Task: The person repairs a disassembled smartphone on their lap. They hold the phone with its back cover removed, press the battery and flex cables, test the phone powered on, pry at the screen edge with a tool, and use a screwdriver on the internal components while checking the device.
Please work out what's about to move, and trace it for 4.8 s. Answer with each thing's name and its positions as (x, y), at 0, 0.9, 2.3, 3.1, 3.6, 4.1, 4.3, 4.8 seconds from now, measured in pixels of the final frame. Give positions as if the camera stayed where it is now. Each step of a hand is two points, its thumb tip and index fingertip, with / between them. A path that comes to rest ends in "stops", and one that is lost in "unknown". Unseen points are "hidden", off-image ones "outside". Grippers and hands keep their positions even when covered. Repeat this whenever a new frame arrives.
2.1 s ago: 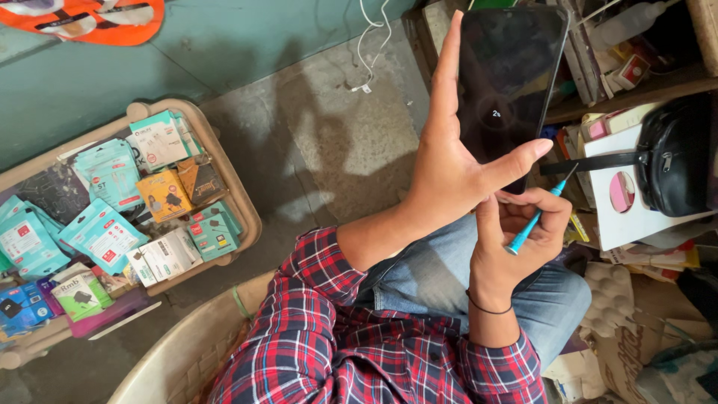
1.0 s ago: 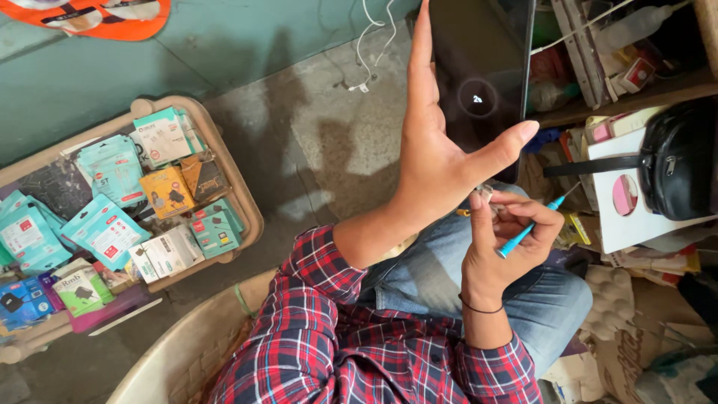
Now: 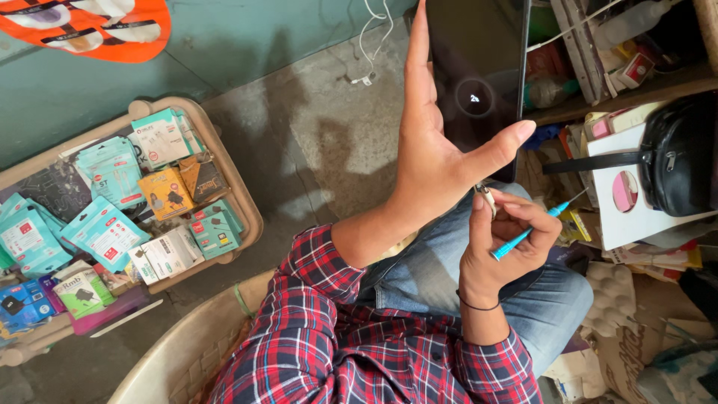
black smartphone with back cover removed: (476, 76) (469, 79) (466, 99) (447, 115) (432, 128) (438, 117) (443, 114) (445, 105)
blue precision screwdriver: (535, 228) (515, 224) (518, 229) (501, 230) (485, 229) (461, 283) (452, 273) (463, 281)
white charging cable: (488, 200) (487, 199) (480, 202) (466, 209) (451, 206) (454, 209) (459, 207) (462, 204)
left hand: (524, 129)/(428, 22) (518, 131)/(420, 24) (489, 119)/(457, 53) (464, 140)/(427, 73) (458, 155)/(411, 86) (466, 143)/(409, 73) (472, 140)/(414, 70) (482, 135)/(410, 62)
right hand: (481, 200)/(517, 208) (475, 203)/(492, 206) (471, 204)/(486, 209) (456, 206)/(471, 218) (446, 206)/(459, 215) (425, 237)/(434, 256) (424, 226)/(427, 251) (427, 233)/(430, 251)

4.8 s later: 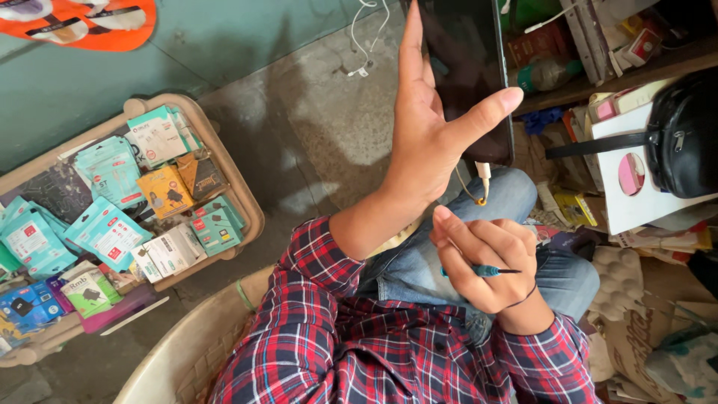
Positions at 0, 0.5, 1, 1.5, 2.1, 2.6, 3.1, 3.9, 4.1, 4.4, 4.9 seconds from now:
black smartphone with back cover removed: (469, 67) (472, 57) (495, 41) (513, 32) (520, 35) (522, 38) (525, 81) (499, 139) (500, 142) (504, 142) (545, 124)
blue precision screwdriver: (482, 270) (440, 222) (412, 235) (419, 229) (430, 233) (515, 288) (663, 240) (560, 210) (564, 208) (564, 204) (598, 176)
white charging cable: (485, 183) (488, 176) (495, 172) (491, 175) hidden hidden (481, 212) (447, 243) (446, 244) (447, 241) (416, 111)
left hand: (511, 101)/(428, 16) (520, 98)/(423, 0) (548, 101)/outside (560, 103)/outside (559, 113)/outside (559, 115)/outside (529, 156)/outside (474, 205)/(502, 72) (475, 208)/(505, 78) (486, 205)/(509, 71) (538, 207)/(517, 49)
right hand: (441, 217)/(447, 237) (425, 229)/(423, 216) (421, 225)/(416, 217) (416, 220)/(415, 207) (399, 235)/(417, 226) (527, 283)/(481, 247) (671, 275)/(670, 211) (492, 222)/(533, 198) (497, 218)/(542, 191) (497, 210)/(540, 187) (567, 167)/(587, 169)

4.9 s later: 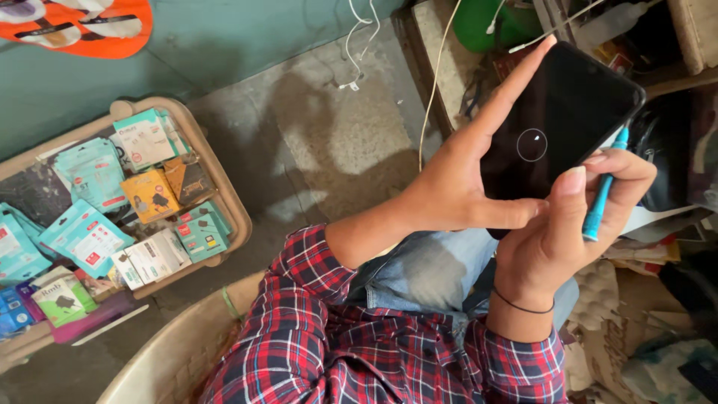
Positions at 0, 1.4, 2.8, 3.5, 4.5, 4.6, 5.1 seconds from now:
black smartphone with back cover removed: (555, 129) (561, 112) stops
left hand: (547, 211)/(530, 55) (556, 196)/(530, 33) (556, 193)/(526, 32) (553, 194)/(524, 30) unknown
right hand: (576, 172)/(593, 175) (589, 150)/(598, 148) stops

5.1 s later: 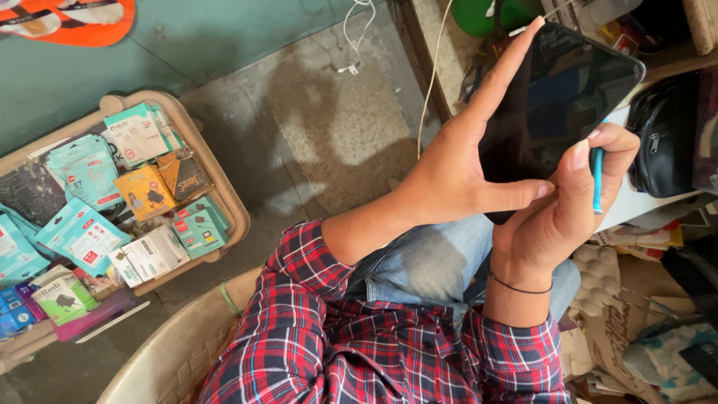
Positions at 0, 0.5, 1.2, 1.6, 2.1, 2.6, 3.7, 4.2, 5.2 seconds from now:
black smartphone with back cover removed: (553, 114) (553, 115) (553, 115) (551, 115) (521, 121) (489, 124) (496, 134) stops
blue precision screwdriver: (598, 175) (598, 175) (598, 174) (597, 174) (649, 173) (593, 197) (540, 187) (548, 191) (558, 179)
white charging cable: (426, 107) (427, 107) (426, 107) (437, 165) (450, 244) (421, 251) (418, 253) (418, 254) (424, 256)
right hand: (580, 150)/(588, 152) (579, 150)/(589, 149) (580, 150)/(588, 150) (580, 149)/(586, 149) (620, 176)/(627, 158) (491, 222)/(554, 179) (449, 214)/(507, 175) (453, 219)/(514, 174) (453, 197)/(519, 159)

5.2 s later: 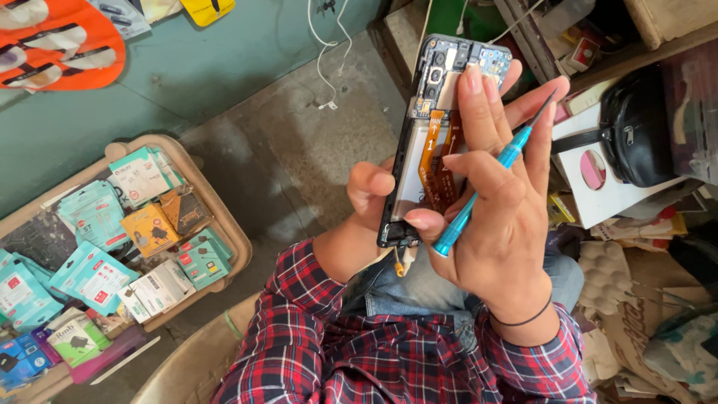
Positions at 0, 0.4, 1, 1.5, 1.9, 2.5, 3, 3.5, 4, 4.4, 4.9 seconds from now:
black smartphone with back cover removed: (444, 141) (437, 141) (428, 132) (454, 146) (445, 143) (439, 145) (441, 145) (432, 140) (433, 130) (419, 131) (415, 134)
blue precision screwdriver: (494, 178) (482, 172) (493, 159) (670, 365) (633, 351) (559, 355) (630, 332) (607, 225) (548, 257) (496, 269) (495, 268)
white charging cable: (402, 266) (406, 270) (410, 261) (458, 265) (456, 262) (449, 260) (445, 260) (424, 258) (422, 254) (413, 252) (411, 259)
left hand: (382, 176)/(455, 153) (375, 166)/(451, 133) (369, 160)/(446, 83) (405, 163)/(501, 99) (395, 166)/(491, 97) (383, 170)/(475, 114) (384, 167)/(486, 95) (382, 149)/(477, 100) (385, 160)/(477, 82) (368, 153)/(469, 72) (362, 156)/(466, 70)
right hand: (401, 208)/(459, 165) (398, 201)/(451, 163) (428, 190)/(465, 149) outside/(660, 375) outside/(630, 373) (630, 341)/(585, 301) outside/(619, 355) (623, 293)/(572, 249) (459, 251)/(498, 242) (410, 253)/(457, 258) (436, 237)/(444, 237)

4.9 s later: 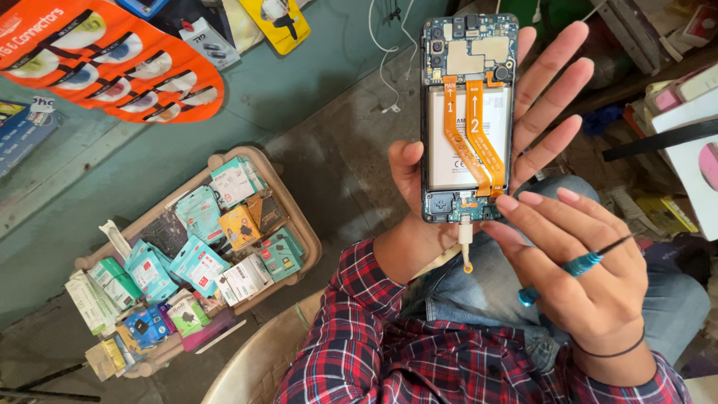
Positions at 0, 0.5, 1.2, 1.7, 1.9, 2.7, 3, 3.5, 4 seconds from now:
blue precision screwdriver: (572, 268) (563, 260) (618, 250) (578, 270) (567, 272) (572, 270) stops
left hand: (409, 145)/(529, 44) (409, 143)/(523, 42) (405, 141)/(520, 46) (404, 139)/(518, 44) (404, 141)/(518, 43) (407, 145)/(531, 38) (409, 144)/(535, 31) stops
right hand: (499, 232)/(506, 232) (492, 221)/(519, 243) (492, 217)/(554, 232) (495, 221)/(526, 247) (491, 220)/(521, 246) (498, 217)/(526, 243) (503, 219)/(533, 244) (506, 222)/(527, 244) (510, 222)/(530, 244)

